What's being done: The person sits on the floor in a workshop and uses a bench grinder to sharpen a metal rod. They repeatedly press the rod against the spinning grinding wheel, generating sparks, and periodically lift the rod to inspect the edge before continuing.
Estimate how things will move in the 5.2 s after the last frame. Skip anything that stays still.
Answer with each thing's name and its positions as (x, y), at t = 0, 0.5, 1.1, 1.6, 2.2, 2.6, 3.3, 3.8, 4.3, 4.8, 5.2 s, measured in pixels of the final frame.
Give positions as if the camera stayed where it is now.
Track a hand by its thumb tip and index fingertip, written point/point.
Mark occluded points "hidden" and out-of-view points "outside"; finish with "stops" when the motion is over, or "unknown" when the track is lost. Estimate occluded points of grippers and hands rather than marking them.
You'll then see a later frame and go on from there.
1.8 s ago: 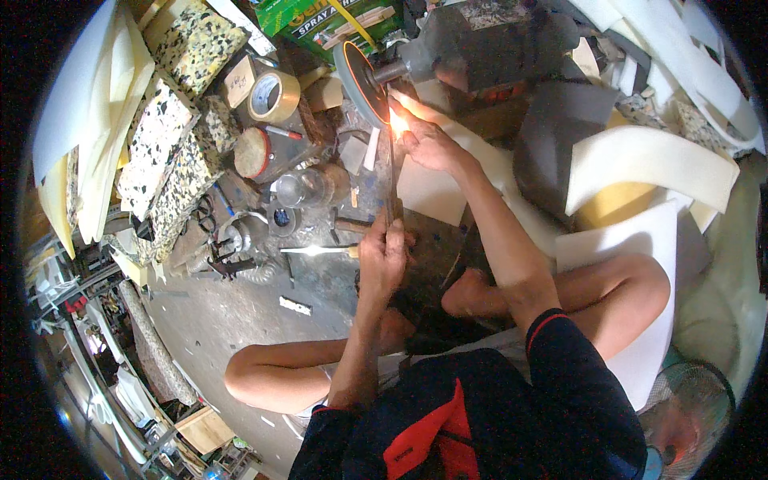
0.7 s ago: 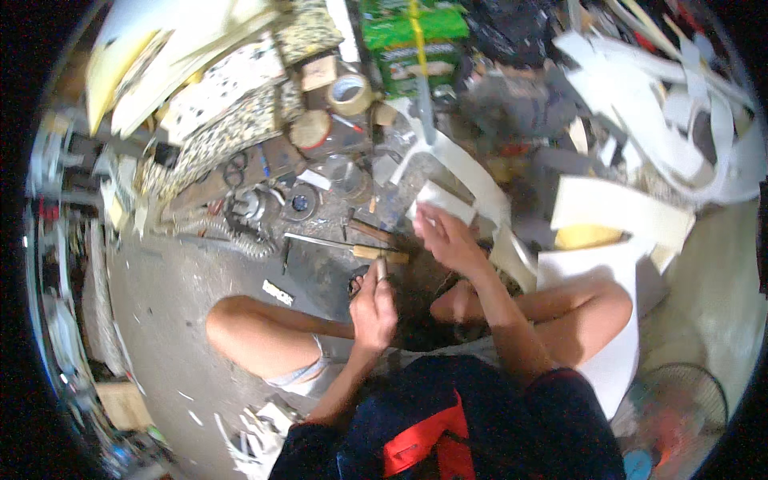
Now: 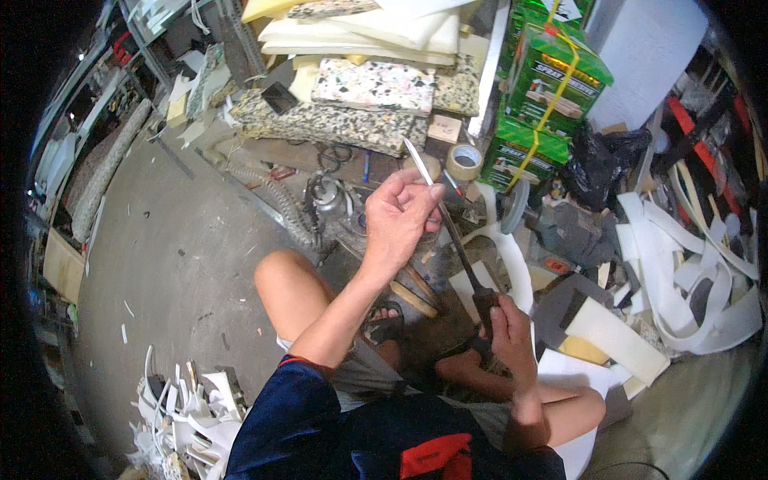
long thin-bladed knife with short brown handle: (456, 240) (443, 250) (453, 251) (455, 256) (435, 228) (377, 267) (377, 270) (383, 279) (377, 268) (386, 265) (386, 265)
short-bladed knife with thick dark wooden handle: hidden hidden hidden hidden hidden (395, 174) (395, 174) (395, 174) (395, 174) (397, 165) (423, 230)
left hand: (437, 188)/(427, 172) (420, 191)/(415, 196) (415, 197)/(427, 184) (417, 205)/(431, 192) (400, 164)/(398, 167) (337, 207)/(334, 221) (348, 239)/(354, 235) (350, 247)/(357, 246) (356, 278)/(358, 282) (362, 253)/(364, 256) (381, 225)/(386, 223)
right hand: (495, 306)/(488, 301) (495, 306)/(490, 299) (498, 313)/(490, 307) (500, 321)/(493, 318) (473, 299)/(476, 281) (403, 309)/(414, 284) (408, 317)/(414, 299) (409, 318)/(418, 296) (399, 290)/(407, 274) (392, 189)/(399, 177) (427, 276)/(442, 248)

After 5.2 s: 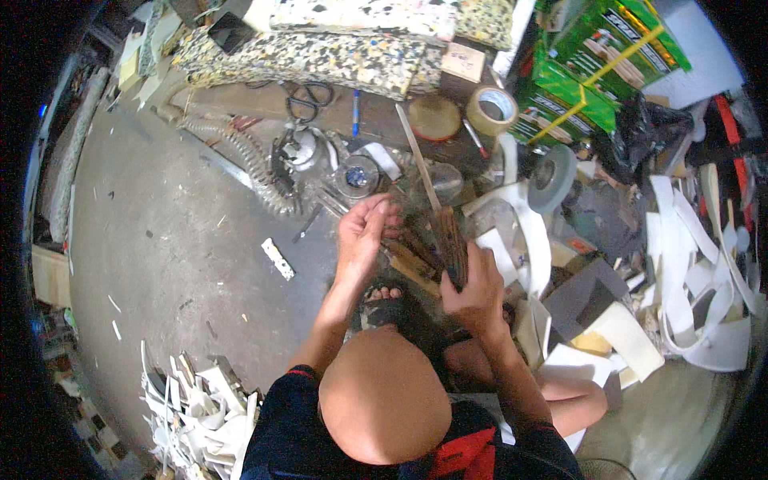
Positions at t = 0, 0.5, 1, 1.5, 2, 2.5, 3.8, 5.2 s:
short-bladed knife with thick dark wooden handle: (442, 214) (524, 266) (533, 228) (538, 224) (543, 255) (545, 301) (542, 228) (539, 221)
left hand: (384, 205)/(389, 197) (519, 223)/(519, 203) (528, 213)/(525, 183) (533, 212)/(530, 184) (537, 223)/(533, 190) (535, 256)/(529, 221) (539, 210)/(529, 183) (535, 210)/(526, 182)
right hand: (445, 274)/(467, 240) (516, 309)/(529, 299) (533, 264)/(538, 255) (537, 258)/(542, 250) (541, 292)/(546, 281) (539, 347)/(550, 330) (543, 262)/(549, 251) (540, 257)/(545, 246)

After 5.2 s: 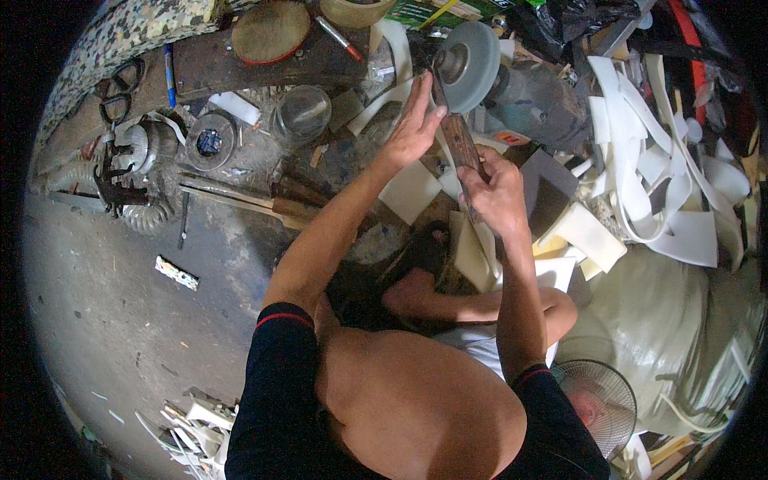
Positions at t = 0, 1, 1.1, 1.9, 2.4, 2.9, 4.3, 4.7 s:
short-bladed knife with thick dark wooden handle: (452, 122) (491, 231) (493, 235) (440, 157) (428, 120) (424, 130) (424, 129) (428, 120)
left hand: (444, 108)/(425, 74) (453, 189)/(437, 130) (452, 197)/(438, 139) (435, 185)/(415, 190) (435, 151)/(413, 166) (436, 161)/(409, 176) (431, 157)/(408, 172) (435, 147)/(415, 164)
right hand: (463, 170)/(468, 153) (498, 277)/(503, 255) (500, 283)/(507, 261) (441, 219)/(448, 186) (432, 120)/(438, 87) (426, 122)/(428, 89) (431, 115)/(437, 85) (432, 109)/(438, 80)

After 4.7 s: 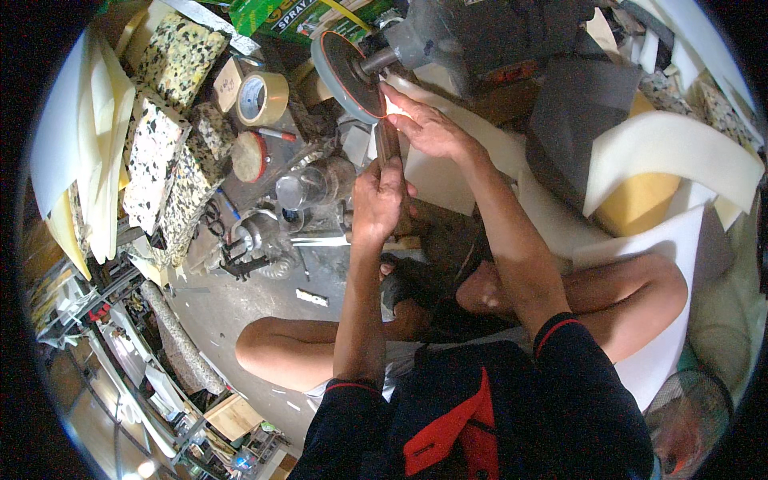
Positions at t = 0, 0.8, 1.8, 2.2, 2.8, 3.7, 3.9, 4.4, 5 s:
short-bladed knife with thick dark wooden handle: (386, 132) (391, 203) (388, 133) (386, 132) (394, 181) (343, 241) (337, 249) (319, 336) (321, 332)
left hand: (394, 158)/(402, 176) (398, 240)/(408, 245) (395, 161)/(402, 174) (393, 157)/(401, 170) (401, 213)/(407, 220) (383, 289)/(347, 266) (332, 331)/(296, 295) (226, 327)/(230, 318) (228, 319)/(233, 311)
right hand: (388, 116)/(382, 84) (392, 169)/(388, 121) (389, 114)/(382, 79) (388, 115)/(381, 80) (390, 142)/(384, 100) (367, 286)/(363, 262) (369, 292)/(370, 277) (365, 333)/(367, 310) (362, 330)/(377, 315)

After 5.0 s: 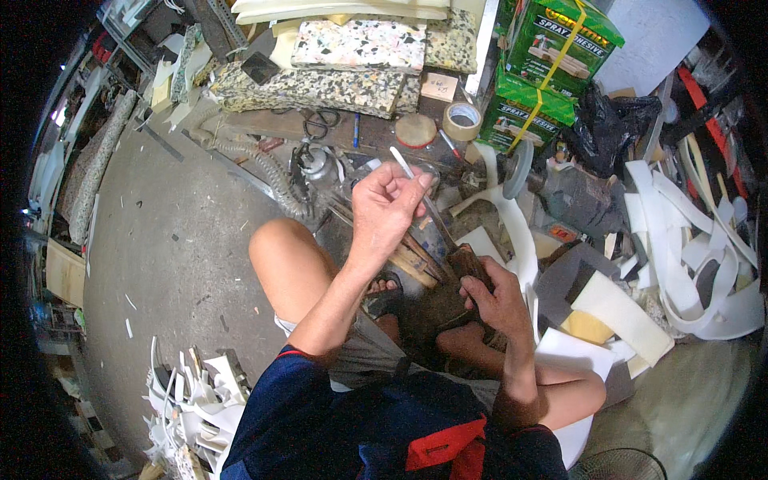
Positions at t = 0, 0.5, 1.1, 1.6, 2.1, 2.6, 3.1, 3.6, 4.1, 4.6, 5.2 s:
short-bladed knife with thick dark wooden handle: (458, 251) (465, 252) (469, 253) (466, 255) (487, 264) (513, 215) (516, 217) (523, 248) (516, 250) (514, 214) (517, 221)
left hand: (425, 176)/(423, 178) (409, 176)/(425, 160) (412, 177)/(428, 164) (428, 183)/(425, 178) (470, 200)/(475, 192) (504, 192)/(505, 185) (509, 192)/(511, 185) (513, 203)/(512, 190) (505, 211)/(504, 197) (505, 191)/(506, 181) (508, 194)/(509, 185)
right hand: (464, 277)/(468, 279) (471, 282)/(467, 274) (474, 283)/(473, 273) (472, 283)/(481, 270) (492, 298)/(492, 294) (507, 223)/(506, 233) (512, 224)/(511, 236) (517, 261)/(514, 268) (511, 265)/(509, 273) (511, 222)/(509, 231) (514, 231)/(512, 241)

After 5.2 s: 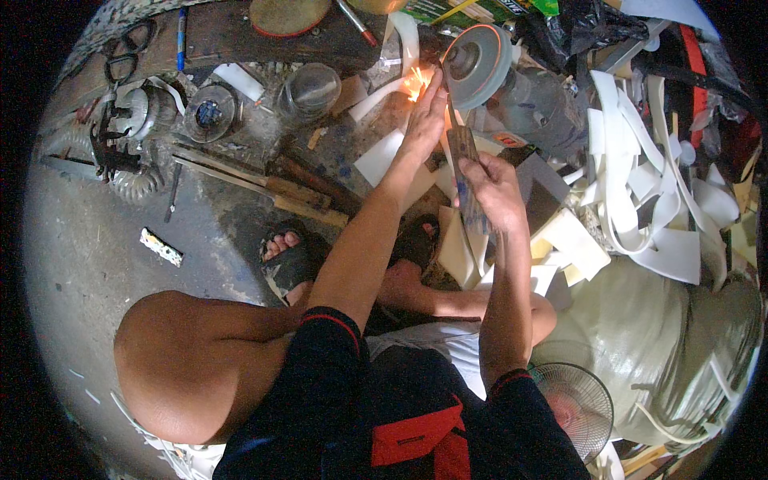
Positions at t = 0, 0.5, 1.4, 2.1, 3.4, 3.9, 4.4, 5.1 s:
short-bladed knife with thick dark wooden handle: (458, 134) (471, 191) (454, 127) (466, 150) (445, 145) (430, 115) (426, 121) (401, 201)
left hand: (441, 89)/(438, 72) (453, 121)/(446, 96) (436, 92)/(431, 72) (445, 92)/(439, 73) (452, 158)/(433, 157) (440, 136)/(425, 136) (441, 140)/(419, 144) (417, 222)/(401, 219)
right hand: (461, 160)/(457, 171) (473, 227)/(466, 233) (457, 150)/(453, 161) (468, 178)/(464, 189) (451, 138)/(461, 114) (435, 110)/(445, 82) (429, 115)/(441, 84) (414, 161)/(434, 117)

